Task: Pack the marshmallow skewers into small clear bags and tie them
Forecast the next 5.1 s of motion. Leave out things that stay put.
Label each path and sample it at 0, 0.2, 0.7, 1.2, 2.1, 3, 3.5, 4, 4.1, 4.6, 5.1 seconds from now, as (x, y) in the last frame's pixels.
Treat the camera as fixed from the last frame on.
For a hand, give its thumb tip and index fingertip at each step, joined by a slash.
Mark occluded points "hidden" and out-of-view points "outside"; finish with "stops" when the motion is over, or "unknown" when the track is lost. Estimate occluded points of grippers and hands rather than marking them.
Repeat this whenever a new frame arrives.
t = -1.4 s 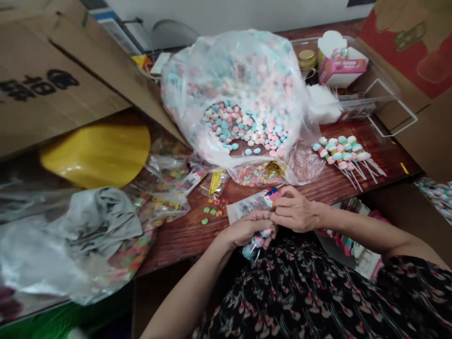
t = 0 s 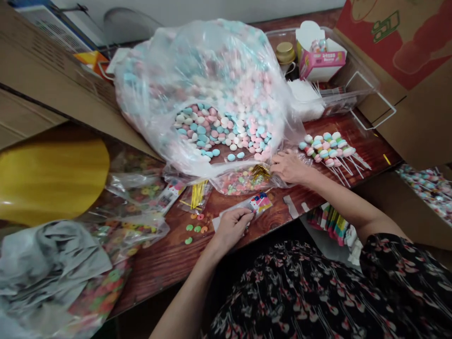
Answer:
bagged marshmallow skewer: (244, 226) (243, 224) (256, 205) (258, 204) (249, 212) (251, 215) (257, 216) (251, 250) (252, 254) (254, 256) (251, 253)
gold twist tie: hidden hidden (265, 186) (269, 186) (257, 195) (253, 201) (255, 201) (270, 225) (270, 231) hidden hidden
left hand: (254, 215)/(253, 223) (253, 214)/(252, 221) (261, 193)/(262, 194) (265, 187)/(264, 187) (251, 195)/(251, 196) (254, 206)/(254, 214) (263, 212)/(263, 219) (270, 238)/(267, 242) (272, 245)/(269, 247) (271, 255)/(271, 256) (271, 259)/(272, 254)
right hand: (274, 170)/(272, 173) (277, 168)/(275, 171) (273, 187)/(268, 192) (271, 191)/(270, 183) (262, 199)/(263, 204) (262, 206)/(254, 197) (265, 214)/(269, 213) (280, 237)/(272, 235) (282, 247)/(273, 240) (280, 250)/(273, 252) (278, 252)/(273, 253)

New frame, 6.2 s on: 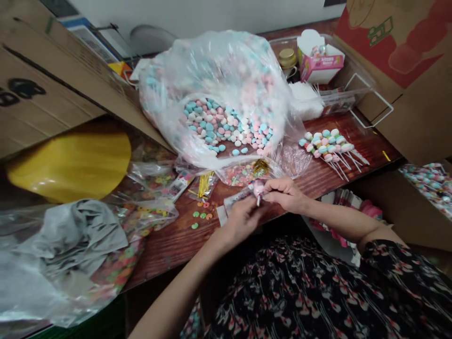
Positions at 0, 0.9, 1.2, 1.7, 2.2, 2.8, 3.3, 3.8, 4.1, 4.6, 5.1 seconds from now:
bagged marshmallow skewer: (258, 191) (249, 203) (223, 245) hidden hidden hidden hidden hidden hidden hidden hidden
gold twist tie: hidden (255, 199) (236, 239) hidden hidden hidden hidden hidden hidden hidden hidden
small clear printed bag: (239, 200) (239, 200) (239, 200) (239, 200) (244, 193) (237, 194) (212, 207) (239, 201) (252, 190) (262, 188) (254, 192)
left hand: (270, 213)/(272, 210) (253, 210)/(257, 199) (226, 247)/(228, 239) (190, 274)/(195, 265) (230, 199)/(228, 201) (230, 206)/(231, 209) (215, 222)/(216, 223) (241, 206)/(243, 207) (252, 197)/(254, 191) (253, 200)/(252, 199) (255, 202)/(254, 203)
right hand: (263, 198)/(267, 202) (254, 201)/(260, 205) (237, 235)/(239, 235) (254, 211)/(253, 214) (283, 206)/(280, 209) (262, 199)/(262, 202) (251, 193)/(248, 193) (267, 189)/(266, 189) (283, 184)/(282, 183) (334, 170)/(330, 169) (352, 156)/(353, 156)

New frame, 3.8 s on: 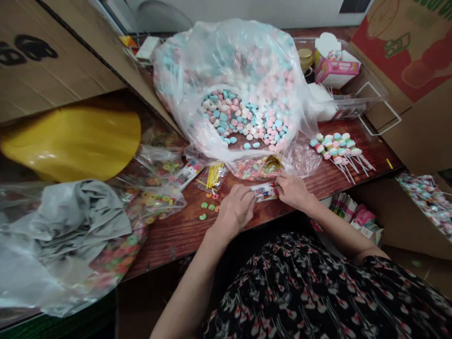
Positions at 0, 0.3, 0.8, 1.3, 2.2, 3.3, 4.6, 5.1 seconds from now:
small clear printed bag: (261, 192) (275, 183) (285, 181) (276, 185) (278, 184) (275, 184) (271, 187) (268, 189)
pastel marshmallow skewer: hidden hidden hidden hidden (333, 170) (333, 173) (287, 194) (290, 191)
left hand: (254, 200)/(255, 200) (262, 192)/(264, 186) (264, 194)/(262, 194) (265, 196)/(263, 198) (261, 194)/(262, 196) (263, 197)/(264, 198) stops
right hand: (278, 185)/(276, 185) (295, 180)/(292, 180) (345, 171)/(340, 170) (361, 160)/(361, 160) (359, 169)/(357, 173) (349, 173)/(348, 178) (315, 197)/(309, 199) (314, 185)/(312, 191)

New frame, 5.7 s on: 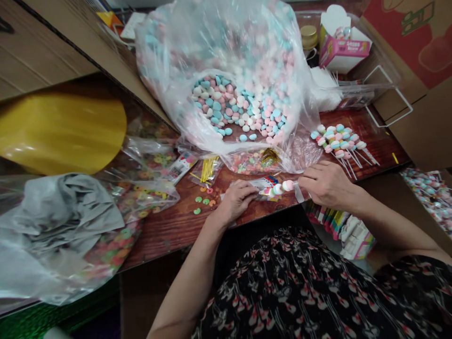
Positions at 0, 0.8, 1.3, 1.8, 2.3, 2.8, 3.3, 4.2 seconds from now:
small clear printed bag: (258, 187) (257, 188) (260, 186) (250, 189) (259, 200) (261, 198) (249, 195) (255, 200)
pastel marshmallow skewer: (278, 189) (273, 189) (276, 186) (267, 188) (270, 194) (266, 194) (258, 191) (262, 198)
left hand: (256, 194)/(259, 192) (259, 196)/(261, 190) (270, 198)/(271, 182) (262, 194)/(257, 191) (271, 220)/(269, 206) (271, 208)/(272, 195) (253, 205)/(251, 203) (264, 208)/(259, 206)
right hand: (305, 181)/(306, 186) (297, 186)/(295, 189) (300, 189)/(294, 189) (294, 188)/(290, 191) (293, 185)/(289, 187) (279, 186)/(282, 190) (284, 180)/(282, 186) (279, 192)/(283, 195)

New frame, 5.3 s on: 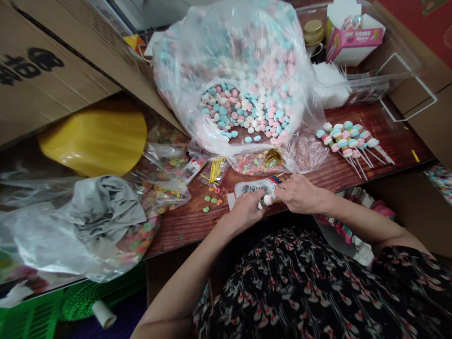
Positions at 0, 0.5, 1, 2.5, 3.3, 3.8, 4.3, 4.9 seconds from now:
small clear printed bag: (262, 203) (232, 163) (206, 163) (216, 173) (210, 172) (257, 226) hidden hidden
pastel marshmallow skewer: (266, 201) (251, 168) (230, 171) (218, 173) (213, 173) (256, 227) hidden hidden
left hand: (265, 207)/(266, 205) (268, 204)/(272, 195) (206, 145)/(220, 164) (227, 169)/(231, 180) (242, 173)/(247, 191) (275, 215)/(261, 232) (262, 210)/(264, 212) (263, 210)/(265, 214)
right hand: (283, 196)/(281, 198) (279, 178)/(278, 183) (266, 185)/(261, 187) (243, 187)/(248, 195) (248, 196)/(249, 206) (257, 203)/(252, 205) (273, 210)/(261, 201) (269, 207)/(262, 200)

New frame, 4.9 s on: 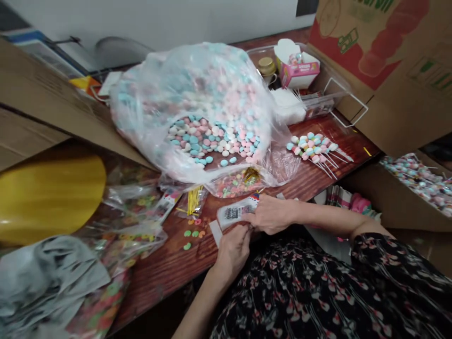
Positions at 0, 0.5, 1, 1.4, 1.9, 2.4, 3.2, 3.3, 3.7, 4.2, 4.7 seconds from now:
small clear printed bag: hidden (245, 191) (227, 194) (232, 174) (247, 183) (245, 182) (250, 182) (250, 184) (256, 185) (263, 189) (283, 200)
pastel marshmallow skewer: hidden (245, 191) (227, 194) (232, 174) (247, 183) (245, 182) (250, 182) (250, 184) (256, 185) (263, 189) (283, 200)
gold twist tie: hidden hidden hidden (249, 175) (253, 194) (255, 193) (243, 206) (241, 207) (245, 208) (243, 208) (259, 214)
left hand: (251, 232)/(254, 236) (243, 214)/(245, 218) (230, 219)/(234, 222) (240, 199)/(241, 201) (248, 210)/(251, 210) (245, 205)/(248, 211) (251, 208)/(253, 211) (249, 208)/(252, 216) (249, 209)/(251, 220) (252, 211)/(253, 222) (266, 218)/(268, 225)
right hand: (256, 228)/(248, 222) (269, 164)/(263, 166) (253, 164)/(253, 166) (256, 179)/(252, 179) (251, 199)/(248, 203) (265, 197)/(259, 199) (253, 204)/(241, 207) (253, 205)/(239, 207) (253, 208)/(255, 210) (265, 204)/(264, 204) (266, 219)/(268, 217)

